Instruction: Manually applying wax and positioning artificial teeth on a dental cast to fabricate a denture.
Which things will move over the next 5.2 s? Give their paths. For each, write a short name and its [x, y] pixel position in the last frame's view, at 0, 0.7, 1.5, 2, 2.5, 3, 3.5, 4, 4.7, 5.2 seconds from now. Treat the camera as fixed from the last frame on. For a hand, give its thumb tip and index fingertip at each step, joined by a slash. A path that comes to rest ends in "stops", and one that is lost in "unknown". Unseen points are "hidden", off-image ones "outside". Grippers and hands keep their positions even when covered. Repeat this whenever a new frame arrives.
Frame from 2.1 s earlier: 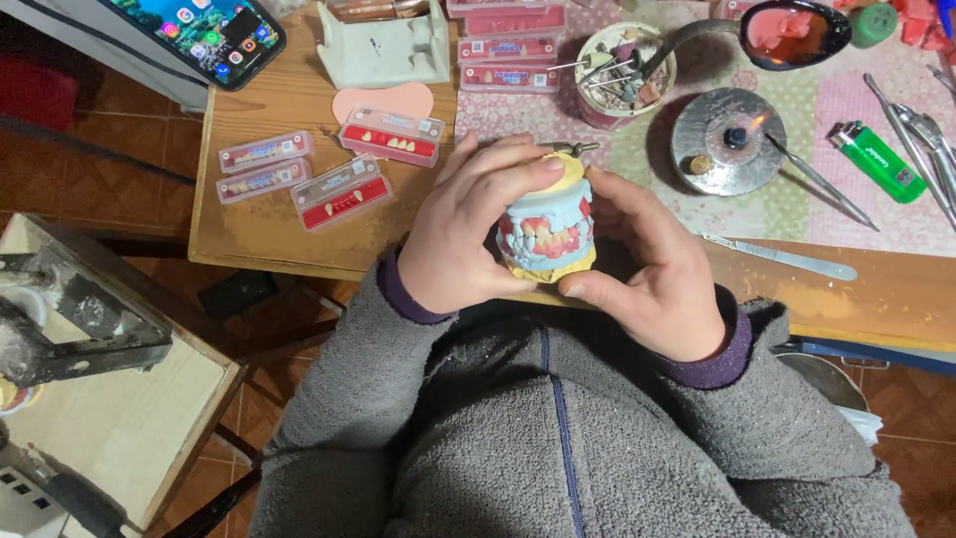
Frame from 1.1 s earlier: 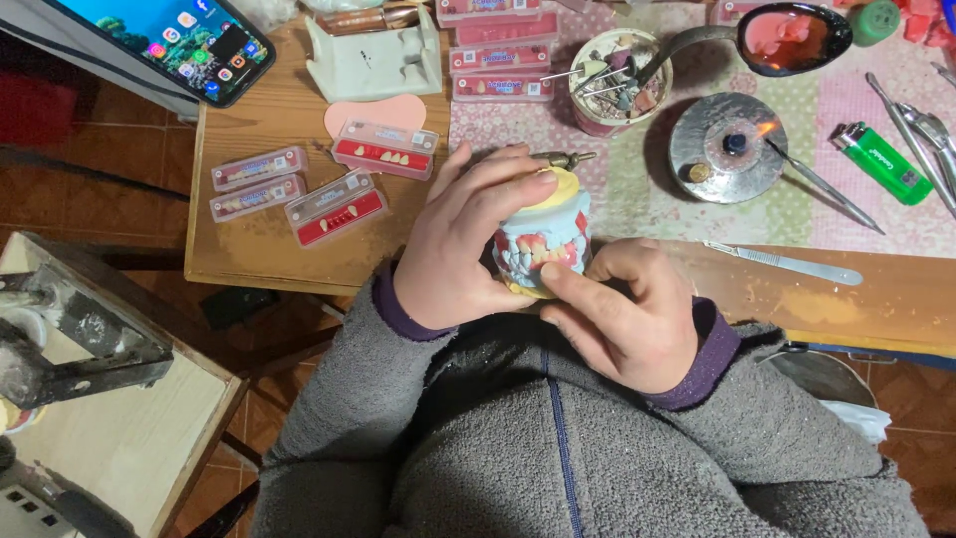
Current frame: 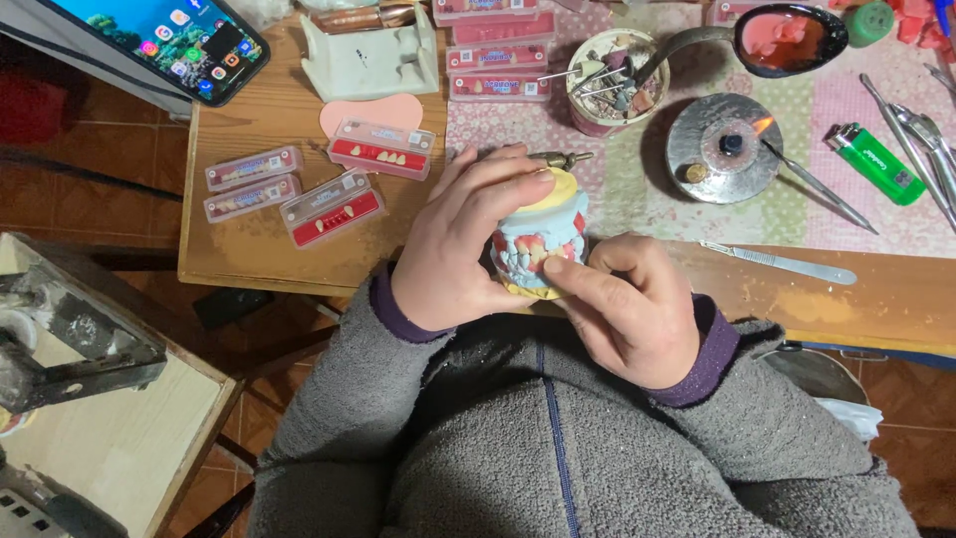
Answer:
hinged dental articulator with blue and yellow denture casts: [539, 236] [540, 236] [540, 235] [539, 251] [543, 254] [545, 257] [545, 258] [566, 242] [549, 245] [549, 250]
double-ended metal wax spatula: [820, 187] [820, 187] [820, 187] [820, 187] [820, 187] [820, 187] [820, 187] [820, 187] outside [946, 94]
left hand: [557, 288]/[543, 181] [557, 289]/[546, 179] [542, 328]/[539, 168] [485, 140]/[524, 113] [571, 340]/[514, 235] [575, 310]/[542, 233] [579, 311]/[549, 235] [585, 300]/[576, 207] [566, 290]/[566, 217] [569, 293]/[560, 218]
right hand: [561, 294]/[554, 265] [563, 296]/[555, 265] [572, 294]/[597, 270] [568, 293]/[608, 243] [602, 243]/[594, 213] [586, 267]/[571, 240] [581, 264]/[584, 250] [689, 235]/[699, 223] [918, 162]/outside outside/[940, 83]

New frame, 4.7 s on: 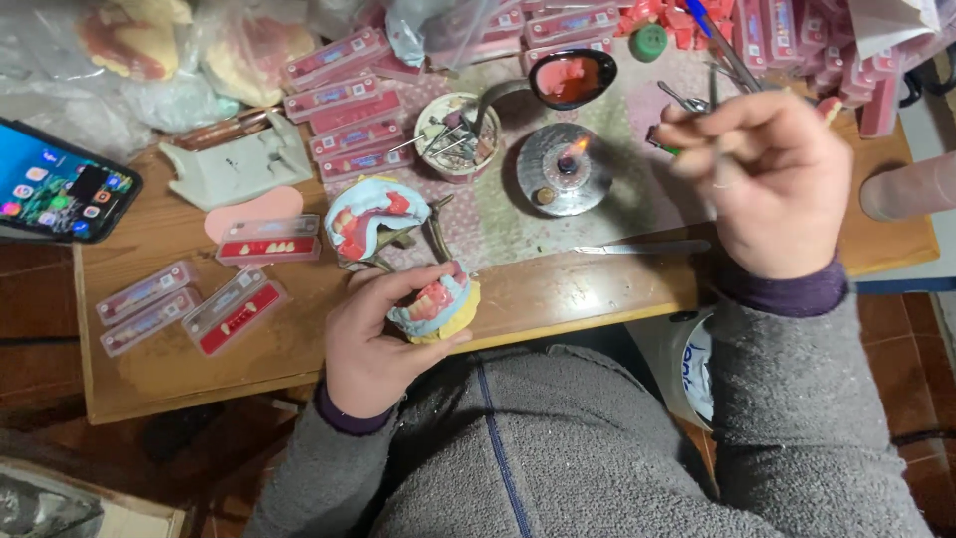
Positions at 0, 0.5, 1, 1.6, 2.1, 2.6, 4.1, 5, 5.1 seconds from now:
double-ended metal wax spatula: [717, 142] [696, 101] [608, 266] [550, 337] [721, 138] [682, 173] [644, 193] stops
left hand: [464, 333]/[440, 269] [466, 335]/[434, 272] [467, 333]/[432, 270] [466, 334]/[433, 269] [470, 334]/[441, 267] [472, 326]/[445, 256] [466, 333]/[424, 275] stops
right hand: [678, 160]/[697, 127] [714, 95]/[682, 97] [637, 270]/[608, 277] [546, 357]/[533, 338] [746, 148]/[729, 147] [689, 183]/[690, 182] [457, 289]/[443, 283] stops

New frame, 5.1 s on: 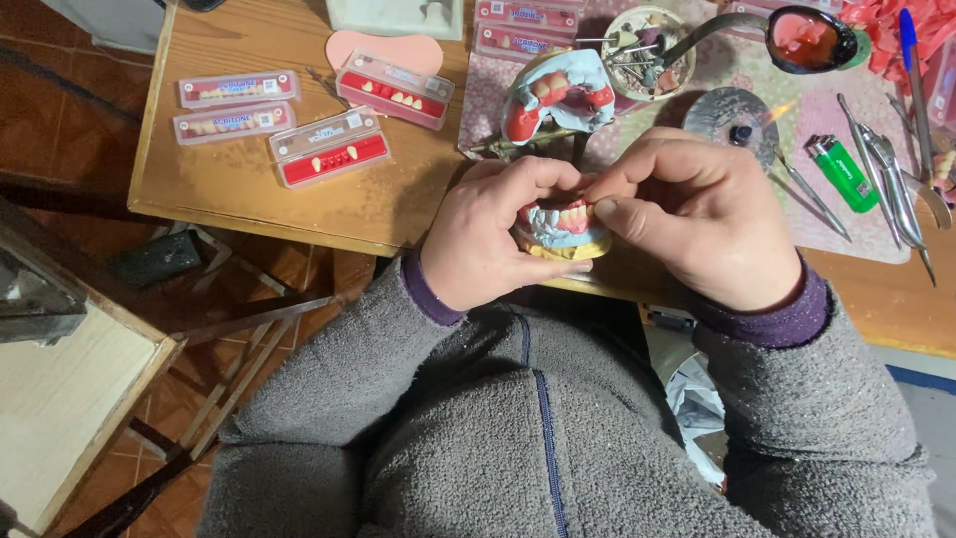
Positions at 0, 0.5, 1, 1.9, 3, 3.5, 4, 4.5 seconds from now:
hinged dental articulator with blue and yellow denture casts: [562, 223] [564, 223] [564, 223] [568, 225] [581, 224] [560, 218] [570, 214] [580, 221]
double-ended metal wax spatula: [813, 199] [813, 199] [813, 199] [813, 199] [824, 180] [831, 202] [895, 155] [936, 117]
left hand: [587, 265]/[575, 179] [591, 266]/[576, 182] [581, 264]/[578, 184] [590, 264]/[580, 187] [594, 273]/[608, 194] [575, 261]/[575, 183] [591, 255]/[586, 172] [596, 267]/[601, 178]
right hand: [607, 210]/[596, 200] [610, 211]/[602, 201] [615, 214]/[604, 202] [617, 217]/[619, 216] [845, 193]/[847, 176] [872, 223]/[881, 233] [946, 153]/[951, 131] outside/[939, 100]

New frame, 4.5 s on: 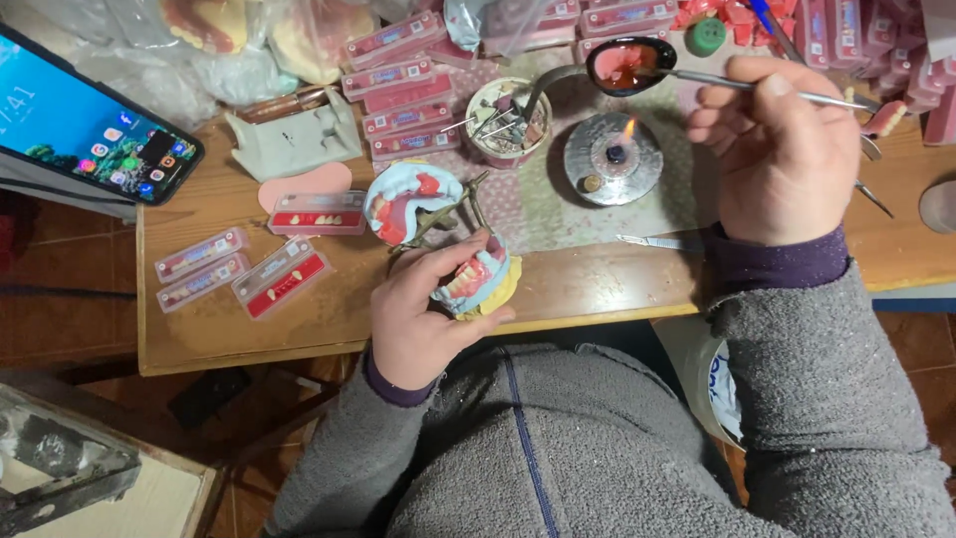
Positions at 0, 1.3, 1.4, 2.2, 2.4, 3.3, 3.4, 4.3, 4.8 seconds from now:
double-ended metal wax spatula: [762, 90] [579, 300] [575, 300] [738, 130] [747, 132] [564, 349] [564, 344] [761, 140] [723, 164]
right hand: [779, 87]/[745, 81] [596, 311]/[582, 295] [591, 312]/[579, 294] [764, 121]/[738, 126] [762, 110]/[740, 122] [561, 351]/[555, 336] [561, 345]/[556, 333] [775, 136]/[743, 134] [729, 154]/[710, 172]

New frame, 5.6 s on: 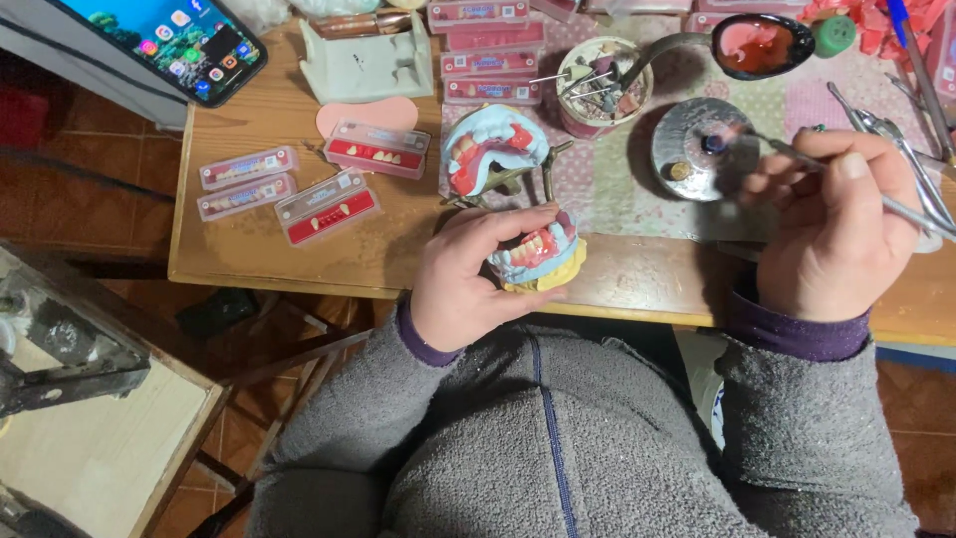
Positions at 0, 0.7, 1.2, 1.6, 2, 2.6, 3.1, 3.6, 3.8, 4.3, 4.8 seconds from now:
double-ended metal wax spatula: [851, 179] [711, 266] [709, 252] [704, 259] [696, 279] [664, 310] [650, 316] [645, 317] [644, 320] [634, 325] [630, 324]
right hand: [838, 175]/[800, 177] [616, 261]/[649, 260] [610, 255]/[637, 256] [601, 259]/[630, 259] [599, 264]/[633, 262] [579, 275]/[615, 276] [573, 279]/[607, 279] [569, 281]/[597, 279] stops

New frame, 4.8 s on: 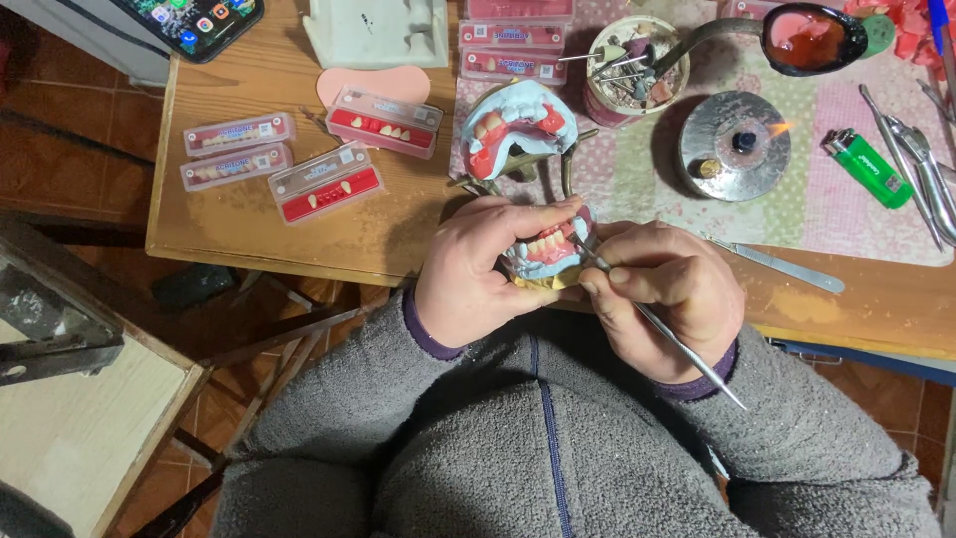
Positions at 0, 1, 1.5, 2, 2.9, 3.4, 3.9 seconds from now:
hinged dental articulator with blue and yellow denture casts: [545, 247] [543, 248] [543, 251] [543, 251] [557, 248] [562, 247] [489, 211]
double-ended metal wax spatula: [659, 324] [666, 308] [646, 264] [633, 250] outside outside [896, 199]
left hand: [565, 288]/[573, 202] [568, 290]/[562, 210] [574, 295]/[543, 231] [572, 297]/[549, 228] [576, 292]/[557, 234] [581, 286]/[547, 239] [524, 259]/[475, 205]
right hand: [586, 274]/[632, 277] [603, 277]/[647, 277] [580, 231]/[626, 224] [579, 220]/[623, 212] [900, 45]/[952, 43] outside [818, 225]/[825, 212]

